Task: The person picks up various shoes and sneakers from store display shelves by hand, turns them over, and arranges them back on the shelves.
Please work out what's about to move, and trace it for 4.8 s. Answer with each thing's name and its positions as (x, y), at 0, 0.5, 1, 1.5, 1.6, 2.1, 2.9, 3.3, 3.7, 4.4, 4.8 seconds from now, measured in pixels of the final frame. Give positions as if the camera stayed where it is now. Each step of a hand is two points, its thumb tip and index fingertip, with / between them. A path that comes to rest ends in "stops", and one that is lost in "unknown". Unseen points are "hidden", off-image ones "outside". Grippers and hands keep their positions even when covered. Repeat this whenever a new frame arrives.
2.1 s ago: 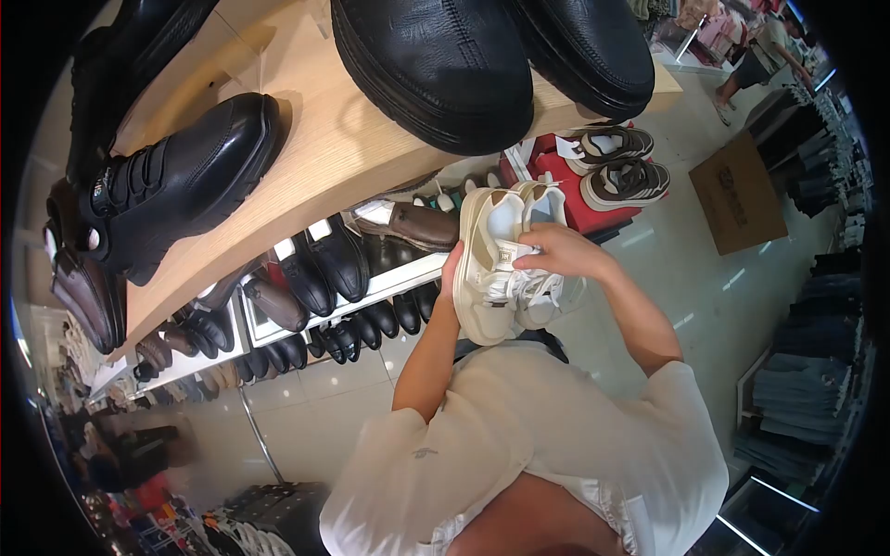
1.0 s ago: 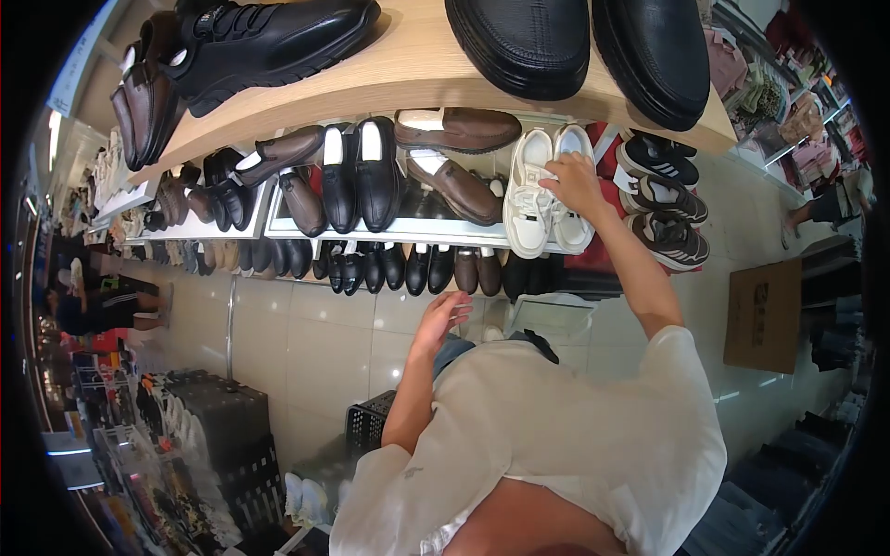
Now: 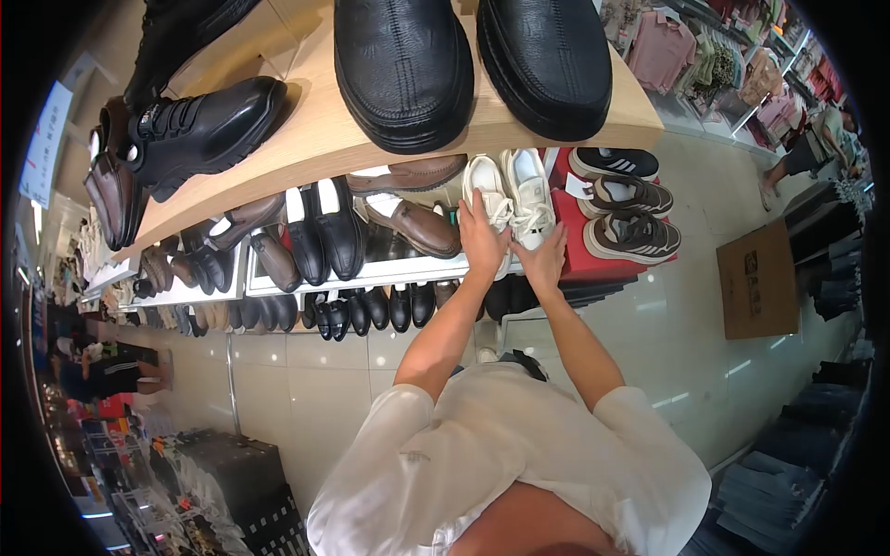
white and beige sneaker: (487, 202) (485, 200) (485, 200) (478, 214) (479, 213) (474, 209) (476, 207) (476, 207) (482, 203) (475, 244) (396, 320)
white and beige sneaker with price tag: (530, 197) (528, 198) (528, 193) (528, 200) (528, 200) (529, 205) (525, 208) (527, 207) (529, 204) (528, 201) (518, 220)
left hand: (509, 228)/(476, 190) (503, 228)/(480, 195) (508, 233)/(473, 194) (420, 195)/(385, 166) (418, 180)/(385, 156) (385, 160)/(378, 157) (415, 235)/(389, 221) (445, 246)/(424, 229) (494, 220)/(484, 178) (466, 271)/(443, 254) (353, 344)/(369, 308)
right hand: (515, 242)/(561, 224) (520, 237)/(551, 221) (515, 233)/(545, 205) (472, 232)/(493, 190) (471, 228)/(492, 188) (481, 208)/(498, 185) (483, 241)/(503, 218) (505, 284)/(519, 267) (523, 267)/(541, 242) (514, 216)/(533, 174) (519, 225)/(535, 202)

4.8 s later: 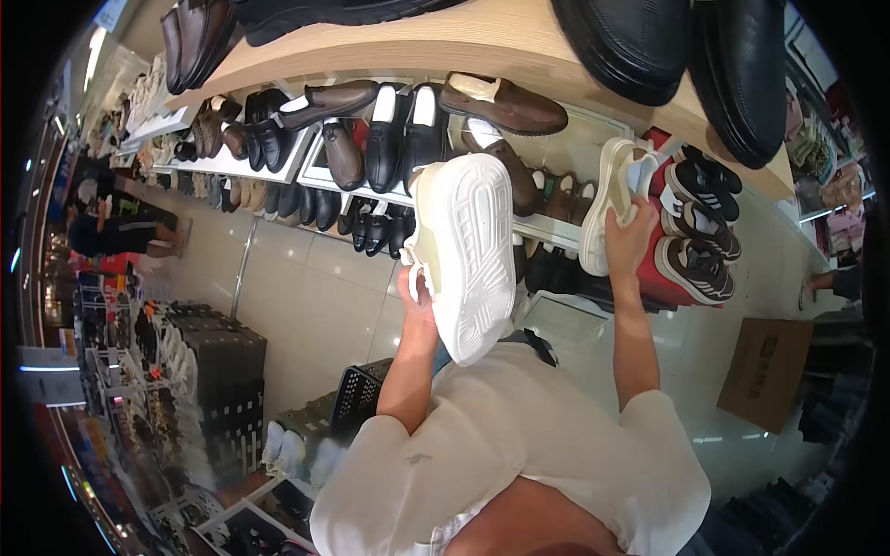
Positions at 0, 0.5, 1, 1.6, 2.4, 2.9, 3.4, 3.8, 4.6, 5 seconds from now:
white and beige sneaker: (463, 254) (326, 287) (266, 285) (196, 291) (186, 262) (167, 284) (163, 278) (144, 249) (155, 208) (158, 200)
white and beige sneaker with price tag: (615, 206) (464, 254) (291, 248) (202, 248) (156, 228) (158, 256) (146, 257) (136, 230) (135, 192) (135, 190)
left hand: (414, 264)/(441, 232) (311, 281)/(330, 252) (261, 306)/(248, 294) (206, 302)/(180, 314) (172, 268)/(179, 264) (152, 303)/(159, 284) (146, 292)/(161, 283) (133, 258)/(138, 248) (141, 213)/(154, 204) (148, 201)/(155, 195)
right hand: (613, 211)/(637, 196) (487, 252)/(484, 228) (298, 272)/(302, 231) (228, 275)/(210, 261) (169, 240)/(158, 221) (150, 251)/(156, 233) (141, 252)/(145, 238) (137, 228)/(138, 215) (137, 188)/(139, 180) (138, 187)/(138, 182)

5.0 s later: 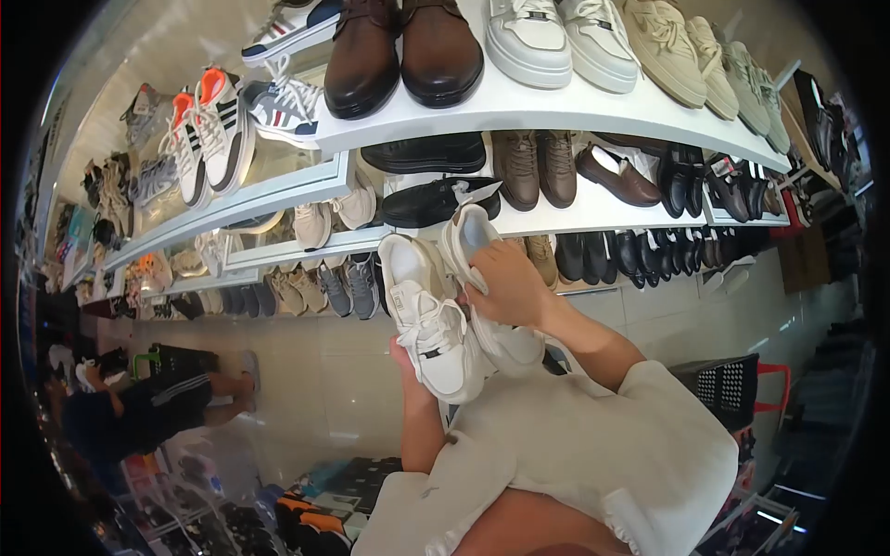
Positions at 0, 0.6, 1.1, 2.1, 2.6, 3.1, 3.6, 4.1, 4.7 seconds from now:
white and beige sneaker: (430, 317) (503, 307) (552, 314) (586, 340) (573, 337) (576, 262) (314, 56) (352, 54) (351, 50)
white and beige sneaker with price tag: (491, 292) (563, 316) (602, 333) (620, 361) (608, 358) (654, 273) (422, 44) (437, 49) (436, 35)
brown lace-up dress shoe: (362, 56) (362, 56) (362, 56) (367, 59) (368, 61) (190, 187) (177, 290) (180, 276) (233, 212)
brown lace-up dress shoe with price tag: (441, 49) (441, 49) (441, 49) (440, 42) (440, 40) (222, 149) (215, 289) (220, 280) (327, 243)
left hand: (403, 330)/(426, 306) (467, 315)/(489, 291) (530, 317)/(544, 304) outside outside (128, 131)/(148, 125) (156, 311)/(160, 308) (155, 298)/(166, 297) (284, 306)/(242, 287)
right hand: (474, 284)/(478, 267) (558, 330)/(543, 295) (600, 311)/(606, 308) (631, 339)/(636, 352) (614, 340)/(621, 347) (646, 268)/(671, 273) outside (330, 0)/outside (377, 373)/(392, 244)

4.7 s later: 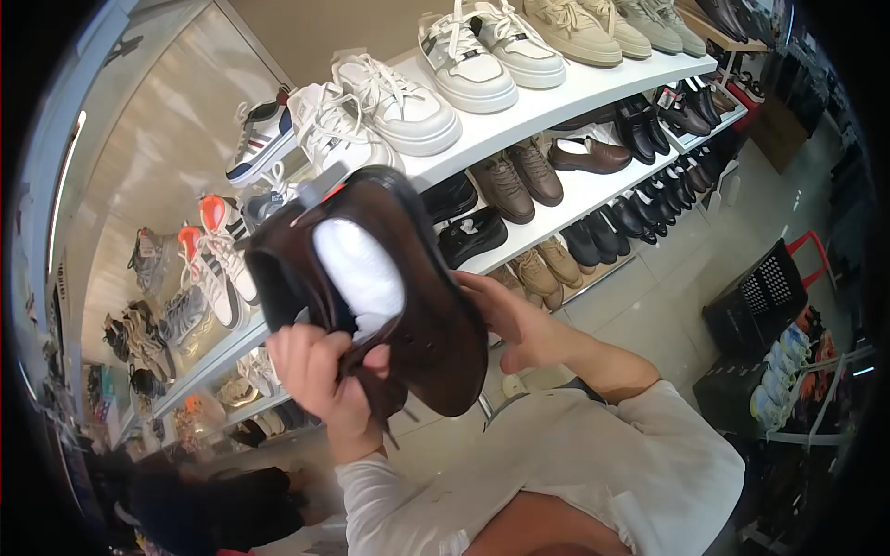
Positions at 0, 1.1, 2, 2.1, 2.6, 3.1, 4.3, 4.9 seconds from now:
brown lace-up dress shoe: (299, 299) (704, 238) (770, 150) (773, 148) (797, 132) (770, 120) (761, 87) (737, 81)
brown lace-up dress shoe with price tag: (399, 289) (768, 301) (780, 188) (783, 180) (800, 160) (796, 138) (772, 93) (768, 92)
left hand: (394, 339)/(343, 344) (702, 242)/(700, 238) (768, 174)/(765, 159) (772, 175)/(770, 160) (796, 166)/(791, 153) (754, 105)/(755, 110) (756, 89)/(744, 86) (733, 85)/(721, 69)
right hand: (483, 374)/(449, 272) (774, 319)/(761, 302) (770, 218)/(775, 208) (774, 212)/(777, 202) (791, 186)/(795, 180) (801, 156)/(787, 153) (774, 113)/(765, 110) (765, 109)/(758, 108)

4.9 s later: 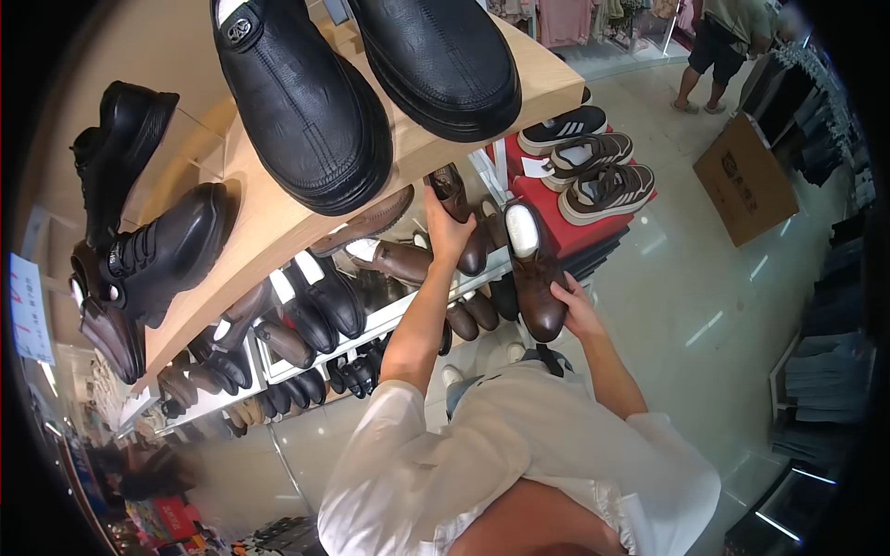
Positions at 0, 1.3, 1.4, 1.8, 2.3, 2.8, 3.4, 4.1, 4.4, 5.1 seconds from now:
brown lace-up dress shoe with price tag: (535, 271) (494, 214) (486, 204) (484, 199) (477, 210) stops
brown leather slip-on shoe: (103, 331) (103, 331) (103, 331) (103, 331) (103, 331) (103, 331) (103, 331) (109, 343) (111, 332) (158, 450)
brown leather slip-on shoe with price tag: (117, 313) (117, 313) (117, 313) (117, 313) (117, 313) (117, 313) (117, 313) (129, 327) (130, 313) (142, 429)
left hand: (472, 215)/(426, 187) (476, 231)/(424, 195) (477, 230)/(423, 203) (487, 273)/(452, 248) (404, 412)/(399, 413) (455, 490)/(451, 488) (315, 473)/(319, 467) (264, 432)/(270, 426) (238, 427)/(244, 421) (155, 470)/(150, 433)
right hand: (553, 285)/(548, 269) (502, 217)/(520, 198) (491, 230)/(513, 201) (487, 235)/(513, 207) (484, 254)/(506, 224) (408, 314)/(415, 285) (127, 416)/(105, 413) (80, 343)/(72, 322) (76, 335)/(83, 314) (142, 479)/(142, 479)

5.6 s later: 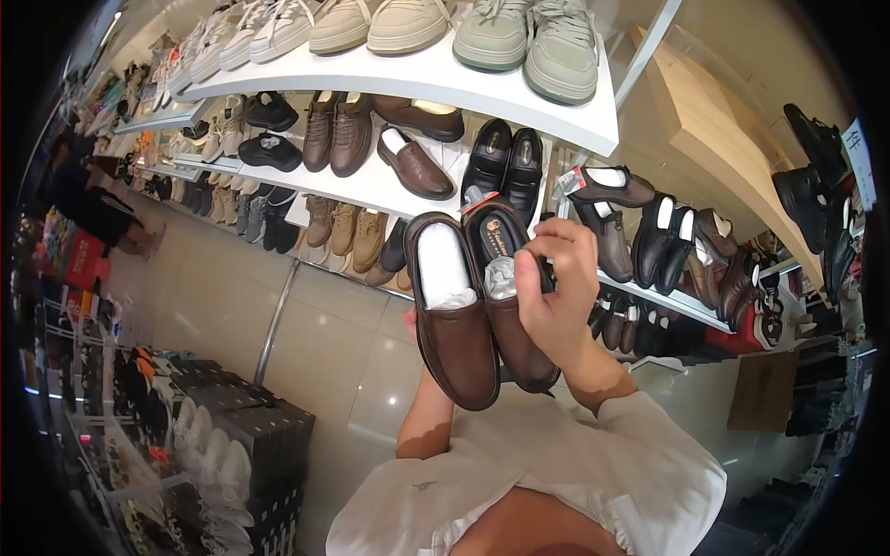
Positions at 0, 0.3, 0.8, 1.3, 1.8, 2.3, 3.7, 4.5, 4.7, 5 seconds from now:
brown leather slip-on shoe: (452, 309) (440, 311) (462, 335) (440, 352) (347, 345) (250, 361) (215, 226) (211, 226) (212, 220) (217, 225)
brown leather slip-on shoe with price tag: (512, 295) (501, 297) (518, 324) (525, 330) (490, 319) (368, 302) (234, 198) (234, 213) (234, 204) (249, 210)
left hand: (406, 310)/(452, 278) (392, 317)/(443, 284) (436, 356)/(469, 313) (407, 344)/(446, 311) (346, 358)/(326, 332) (236, 378)/(226, 350) (192, 216)/(212, 205) (199, 198)/(223, 190) (205, 198)/(230, 191) (204, 201)/(232, 194)
right hand: (510, 260)/(532, 242) (513, 312)/(520, 269) (553, 318)/(530, 290) (563, 300)/(525, 307) (495, 295)/(450, 322) (359, 274)/(341, 281) (187, 212)/(189, 199) (187, 187)/(192, 184) (186, 179)/(191, 180) (200, 181)/(205, 181)

